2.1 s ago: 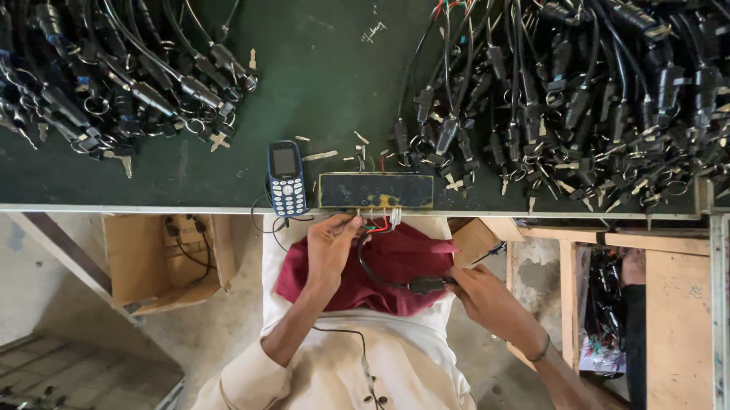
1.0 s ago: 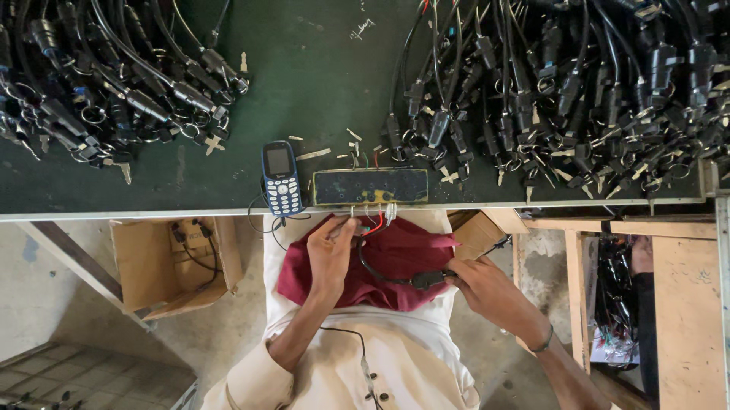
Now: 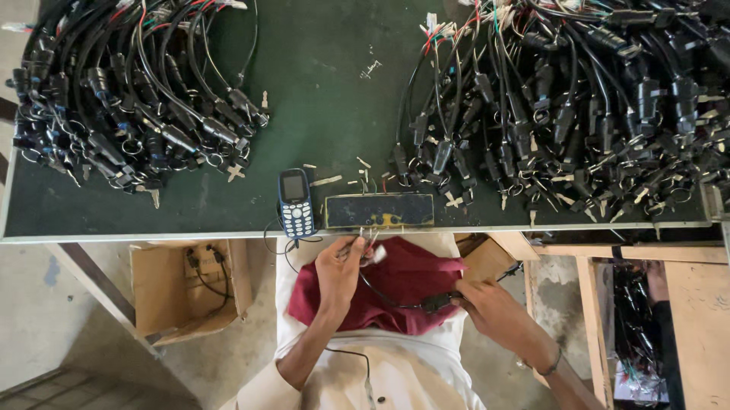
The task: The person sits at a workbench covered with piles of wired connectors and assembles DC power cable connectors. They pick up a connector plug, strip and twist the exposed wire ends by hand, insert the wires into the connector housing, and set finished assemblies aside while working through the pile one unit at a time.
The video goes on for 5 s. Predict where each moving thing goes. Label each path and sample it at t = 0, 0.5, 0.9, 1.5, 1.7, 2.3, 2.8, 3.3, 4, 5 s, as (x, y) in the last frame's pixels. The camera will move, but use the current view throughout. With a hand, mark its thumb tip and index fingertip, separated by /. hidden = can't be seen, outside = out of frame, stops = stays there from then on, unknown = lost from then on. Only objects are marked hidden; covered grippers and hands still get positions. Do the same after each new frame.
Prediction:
black ignition switch with cable: (433, 303) (342, 195) (352, 193) (355, 219) (356, 224) (357, 256) (358, 254) (358, 254) (365, 199) (341, 117)
black-headed keys on ring: (459, 297) (370, 191) (379, 192) (381, 215) (382, 220) (384, 250) (387, 252) (388, 248) (409, 199) (470, 128)
left hand: (361, 232)/(367, 232) (270, 138)/(279, 143) (284, 131)/(291, 134) (293, 153)/(300, 157) (290, 162)/(297, 163) (284, 191)/(291, 195) (285, 185)/(290, 190) (281, 175)/(291, 178) (361, 215)/(368, 160) (350, 138)/(355, 104)
right hand: (456, 301)/(459, 293) (366, 202)/(373, 198) (376, 198)/(381, 194) (379, 218)/(387, 214) (379, 225)/(386, 221) (380, 256)/(386, 250) (385, 260)/(391, 253) (383, 252)/(390, 244) (405, 205)/(405, 190) (496, 80)/(474, 94)

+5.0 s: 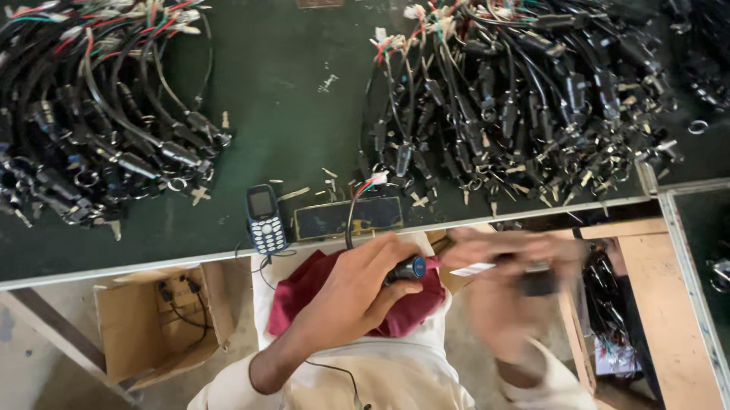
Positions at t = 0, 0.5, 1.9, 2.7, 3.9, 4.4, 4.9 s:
black ignition switch with cable: (404, 270) (382, 285) hidden hidden hidden hidden hidden
black ignition switch with cable: hidden hidden hidden (415, 205) (472, 225) (345, 384) (355, 355)
black-headed keys on ring: (527, 279) (458, 314) hidden hidden hidden hidden hidden
left hand: (416, 289)/(415, 257) (403, 298)/(394, 268) (314, 348)/(320, 330) (347, 372)/(355, 361) (382, 371)/(393, 349) (347, 313)/(369, 296) (381, 353)/(392, 353)
right hand: (545, 239)/(523, 244) (453, 297)/(450, 283) (445, 171)/(447, 163) (404, 116)/(402, 122) (552, 168)/(537, 159) (375, 365)/(363, 361) (384, 312)/(372, 316)

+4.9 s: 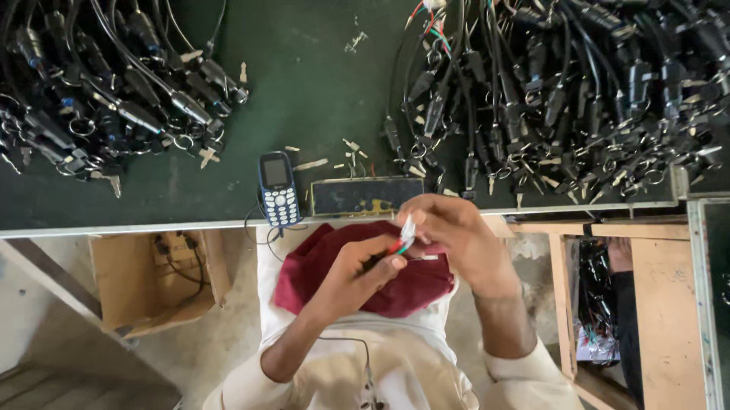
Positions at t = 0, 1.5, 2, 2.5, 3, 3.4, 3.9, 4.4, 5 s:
black ignition switch with cable: (376, 260) (385, 265) (382, 275) (373, 302) (361, 301) (365, 301) (372, 303) (365, 301) (365, 300)
left hand: (403, 259)/(414, 262) (392, 254)/(395, 255) (389, 265)/(389, 263) (390, 261)/(396, 267) (378, 235)/(375, 245) (381, 227)/(376, 235) (380, 227)/(376, 225) (364, 222)/(357, 231) (368, 229)/(366, 230)
right hand: (411, 219)/(397, 224) (400, 237)/(395, 241) (397, 246)/(397, 252) (408, 247)/(398, 239) (416, 236)/(401, 243) (405, 238)/(402, 257) (382, 217)/(379, 239) (375, 221)/(368, 221) (380, 221)/(373, 225)

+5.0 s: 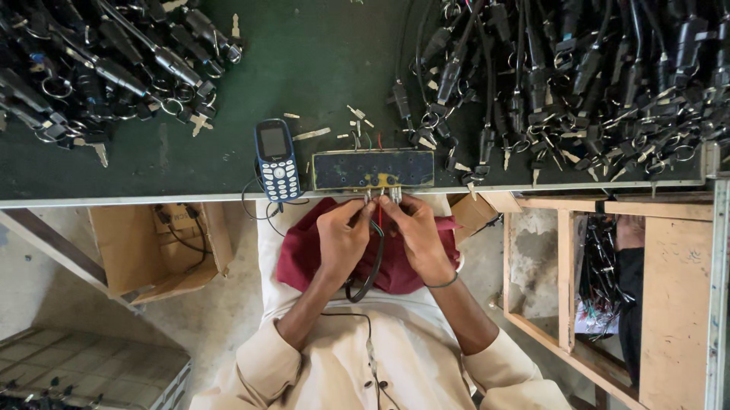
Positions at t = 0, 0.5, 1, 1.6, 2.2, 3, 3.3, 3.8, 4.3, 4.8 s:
black ignition switch with cable: (365, 279) (357, 281) (351, 273) (367, 246) (389, 250) (403, 251) (404, 246) (404, 272) (439, 270) (431, 273)
black-headed keys on ring: hidden hidden hidden hidden hidden hidden hidden (434, 264) (466, 259) (457, 260)
left hand: (370, 205)/(368, 207) (362, 203)/(357, 213) (365, 189)/(366, 203) (363, 177)/(372, 185) (372, 260)/(386, 224) (393, 266)/(398, 250) (394, 259)/(395, 243) (348, 239)/(352, 226) (365, 193)/(376, 209) (362, 197)/(350, 225)
right hand: (383, 197)/(375, 201) (384, 198)/(377, 199) (395, 203)/(388, 214) (373, 250)/(354, 242) (406, 246)/(405, 241) (427, 256)/(429, 247) (420, 250)/(422, 232) (435, 270)/(434, 264) (462, 258)/(454, 259) (454, 260)/(448, 257)

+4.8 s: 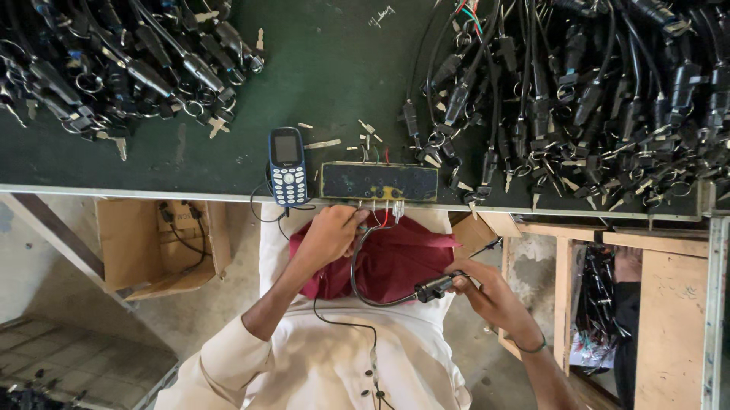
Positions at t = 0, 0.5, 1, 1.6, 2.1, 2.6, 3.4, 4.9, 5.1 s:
black ignition switch with cable: (430, 289) (422, 290) (418, 288) (379, 267) (392, 270) (399, 274) (411, 279) hidden hidden
black-headed keys on ring: (456, 278) (449, 279) (448, 273) (459, 255) (470, 237) (458, 267) (445, 275) hidden hidden
left hand: (368, 209)/(354, 236) (365, 193)/(369, 217) (422, 312)/(415, 278) (397, 285)/(396, 270) (404, 282)/(418, 236) (412, 288)/(401, 272) (397, 292)/(404, 277) (299, 280)/(280, 267) (300, 284)/(290, 264)
right hand: (453, 278)/(448, 274) (443, 282)/(442, 274) (440, 277)/(442, 272) (567, 270)/(571, 250) (446, 244)/(438, 231) (448, 263)/(433, 253) (429, 272)/(433, 277) (414, 303)/(408, 293) (409, 288)/(408, 272)

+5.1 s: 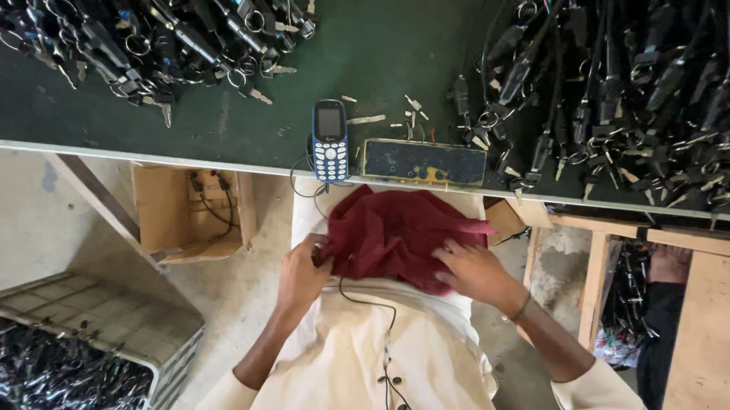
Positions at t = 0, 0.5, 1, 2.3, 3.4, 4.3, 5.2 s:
black ignition switch with cable: hidden hidden hidden (467, 163) (424, 231) (403, 223) (404, 224)
maroon cloth: (401, 239) (394, 243) (388, 246) (377, 234) stops
left hand: (330, 256)/(320, 236) (316, 232)/(302, 218) (303, 250)/(296, 231) (502, 53)/(502, 27) (424, 226)/(437, 229) (426, 242)/(429, 243) (431, 240)/(431, 230)
right hand: (439, 268)/(439, 252) (471, 223)/(475, 213) (477, 255)/(471, 234) (465, 152)/(462, 136) (456, 221)/(441, 206) (446, 226)/(437, 227) (442, 222)/(437, 224)

